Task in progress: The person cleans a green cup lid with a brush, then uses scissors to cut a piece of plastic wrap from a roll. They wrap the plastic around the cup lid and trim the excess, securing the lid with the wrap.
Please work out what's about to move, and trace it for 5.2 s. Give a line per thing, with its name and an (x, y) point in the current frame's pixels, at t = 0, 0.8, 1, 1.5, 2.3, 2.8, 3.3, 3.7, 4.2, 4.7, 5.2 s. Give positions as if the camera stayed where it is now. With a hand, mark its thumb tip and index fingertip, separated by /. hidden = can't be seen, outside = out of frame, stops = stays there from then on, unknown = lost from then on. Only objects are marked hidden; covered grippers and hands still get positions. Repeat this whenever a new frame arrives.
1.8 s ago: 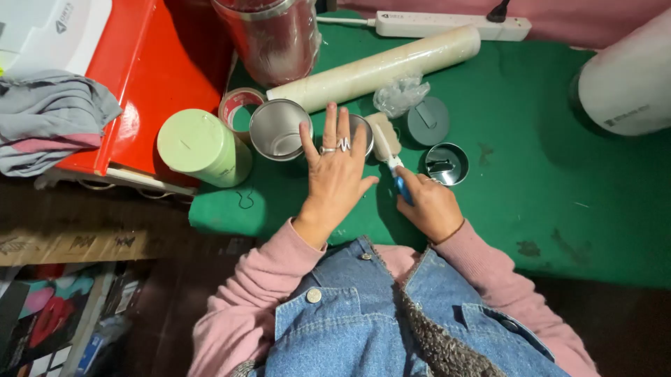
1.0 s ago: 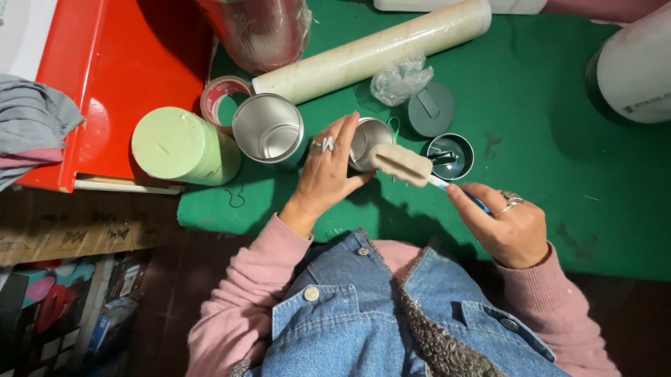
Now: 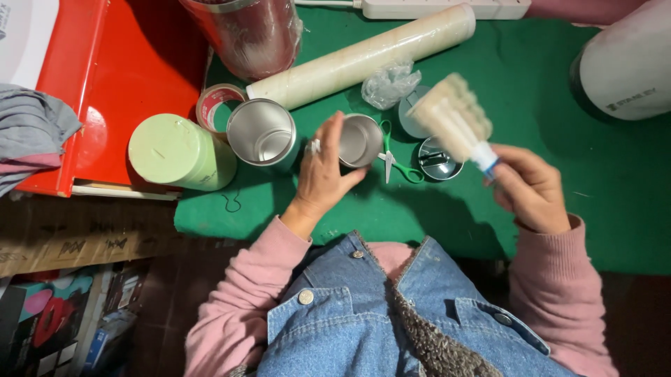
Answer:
sponge brush with blue handle: (470, 139) (457, 69) (442, 54) (413, 109) (397, 187) (412, 175) (492, 118) (480, 137) stops
short green steel cup: (356, 142) (341, 120) stops
grey-green flip lid: (413, 113) (413, 113) (416, 107) (394, 174) (379, 142) (382, 160) (376, 164) (388, 166) (388, 168) (388, 171) (388, 174)
left hand: (365, 170)/(338, 114) (377, 176)/(376, 151) (379, 189)/(378, 162) (345, 138)/(387, 135) (346, 165)/(354, 145) (352, 180)/(361, 173) (346, 180)/(356, 170) (364, 187)/(369, 184) (375, 198)/(381, 181) (374, 196)/(377, 190) (370, 197)/(375, 192)
right hand: (487, 176)/(477, 157) (418, 138)/(455, 96) (399, 138)/(440, 94) (396, 205)/(418, 135) (436, 201)/(422, 185) (442, 203)/(429, 181) (498, 158)/(507, 129) (407, 183)/(422, 141) (394, 181)/(412, 137) (397, 175)/(412, 136) (401, 172)/(412, 140)

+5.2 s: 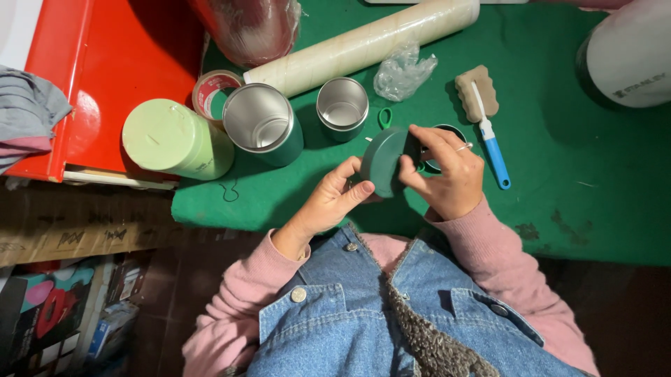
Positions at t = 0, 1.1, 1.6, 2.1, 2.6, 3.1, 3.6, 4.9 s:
grey-green flip lid: (388, 160) (374, 149) (379, 149) (382, 155) (377, 151) (367, 147) (370, 171) (371, 174)
crumpled clear plastic: (403, 73) (403, 73) (403, 73) (403, 73) (403, 73) (403, 73) (398, 67) (574, 99)
left hand: (370, 186)/(375, 180) (345, 168)/(356, 154) (348, 168)/(360, 157) (350, 169)/(363, 158) (348, 168)/(361, 156) (342, 166)/(350, 160) (349, 165)/(354, 163) (364, 170)/(347, 115)
right hand: (402, 159)/(414, 127) (411, 186)/(402, 174) (382, 224)/(401, 202) (391, 219)/(408, 200) (396, 197)/(407, 167) (418, 166)/(430, 121) (407, 114)/(404, 76) (467, 160)/(481, 104)

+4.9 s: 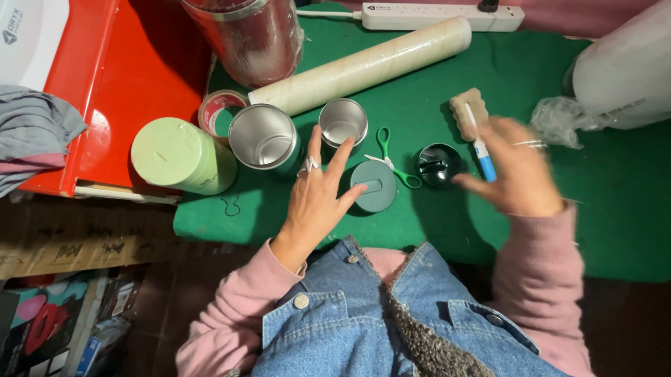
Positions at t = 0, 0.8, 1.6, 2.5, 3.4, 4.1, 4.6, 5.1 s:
short green steel cup: (343, 126) (343, 126) (343, 126) (343, 126) (348, 109) (317, 45) stops
tall green steel tumbler: (265, 140) (265, 140) (268, 149) (266, 139) (262, 100) stops
grey-green flip lid: (373, 185) (373, 185) (373, 185) (373, 185) (373, 185) (373, 185) (379, 195) (301, 179)
dark green cup lid: (438, 165) (443, 161) hidden (458, 161) stops
roll of plastic wrap: (360, 67) (360, 67) (364, 74) outside (487, 11) (496, 12) (481, 26) (472, 29)
left hand: (363, 188)/(348, 136) (338, 186)/(311, 151) (305, 173)/(228, 126) (302, 161)/(238, 106) (343, 130)/(341, 130) (338, 61)/(337, 63) (378, 222)/(387, 162) (311, 204)/(293, 155)
right hand: (461, 180)/(473, 128) (439, 173)/(449, 128) (383, 102)/(355, 53) (420, 44)/outside (452, 46)/outside (456, 52)/(504, 6) (441, 64)/(482, 21) (429, 74)/(467, 29)

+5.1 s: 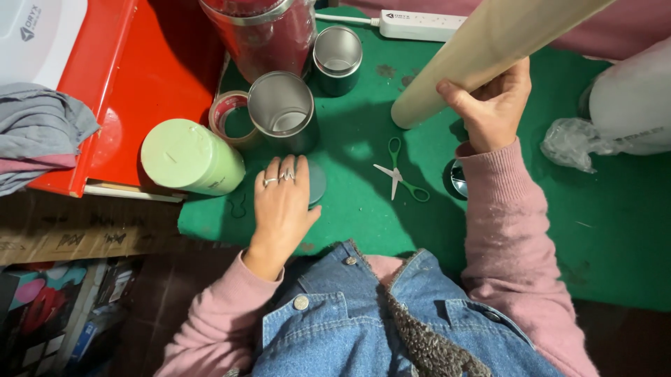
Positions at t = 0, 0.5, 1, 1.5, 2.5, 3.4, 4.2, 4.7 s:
sponge brush with blue handle: (477, 127) (477, 127) (477, 127) (477, 127) (477, 127) (495, 162) (577, 149) (584, 214)
grey-green flip lid: (307, 181) (293, 185) stops
dark green cup lid: (457, 178) (457, 178) (457, 178) (457, 178) (421, 158) (333, 153) stops
roll of plastic wrap: (491, 46) (441, 67) (335, 74) (338, 74) (191, 197) (195, 189) (218, 150) (330, 189)
green-handled scissors: (397, 175) (397, 175) (391, 169) (415, 181) (427, 150) (455, 112) (546, 152) (544, 187)
left hand: (315, 207)/(301, 156) (396, 183)/(352, 92) (373, 146)/(336, 94) (375, 144)/(339, 93) (240, 244)/(166, 143) (271, 238)/(230, 154) (295, 211)/(254, 143) (367, 224)/(354, 165)
right hand: (442, 86)/(484, 44) (386, 141)/(403, 92) (380, 193)/(393, 123) (410, 202)/(400, 167) (425, 164)/(436, 161) (465, 119)/(472, 105) (546, 168)/(569, 155) (417, 244)/(435, 176)

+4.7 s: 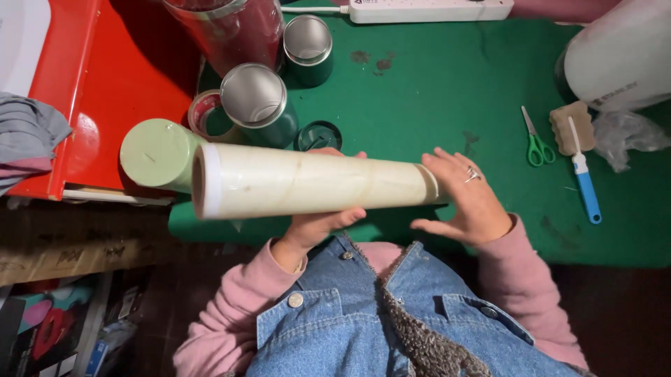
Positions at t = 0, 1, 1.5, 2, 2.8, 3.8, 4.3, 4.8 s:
short green steel cup: (308, 49) (308, 49) (308, 49) (308, 49) (308, 49) (308, 49) (326, 80) (350, 214)
dark green cup lid: (319, 138) (319, 138) (319, 138) (319, 138) (326, 169) (319, 186) (328, 193) (313, 193)
roll of plastic wrap: (320, 182) (412, 205) (408, 208) (389, 218) stops
left hand: (361, 214)/(343, 156) (323, 246)/(298, 207) (321, 247)/(292, 212) (317, 231)/(283, 198) (282, 215)/(249, 194) (344, 207)/(281, 163) (351, 215)/(293, 170) (291, 209)/(324, 176)
right hand: (415, 231)/(426, 160) (456, 220)/(443, 180) (449, 214)/(431, 180) (433, 237)/(414, 184) (345, 196)/(320, 137) (354, 181)/(323, 140) (346, 95)/(349, 78) (380, 216)/(383, 185)

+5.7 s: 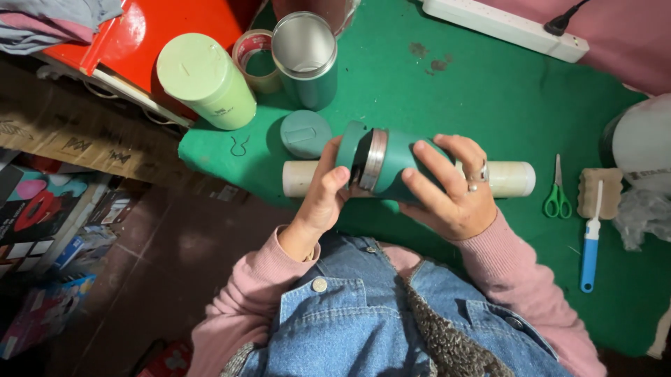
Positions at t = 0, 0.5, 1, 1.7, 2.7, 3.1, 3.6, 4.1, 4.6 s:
short green steel cup: (407, 168) (410, 179) (414, 188) (412, 167) (416, 188) (418, 178) (418, 164) (390, 123) (415, 123)
dark green cup lid: (352, 155) (366, 171) (370, 176) (365, 165) (372, 176) (379, 180) (386, 146) (391, 107) (419, 114)
left hand: (342, 167)/(356, 136) (364, 202)/(366, 129) (369, 182)/(372, 145) (371, 195)/(359, 129) (374, 189)/(375, 134) (395, 209)/(381, 140) (397, 207)/(380, 113) (398, 142)/(385, 73) (420, 147)/(415, 66)
right hand: (403, 200)/(405, 172) (415, 190)/(399, 206) (412, 187)/(399, 218) (421, 234)/(445, 133) (401, 232)/(433, 183) (452, 183)/(429, 140) (420, 210)/(436, 137) (461, 194)/(490, 151) (446, 205)/(453, 157)

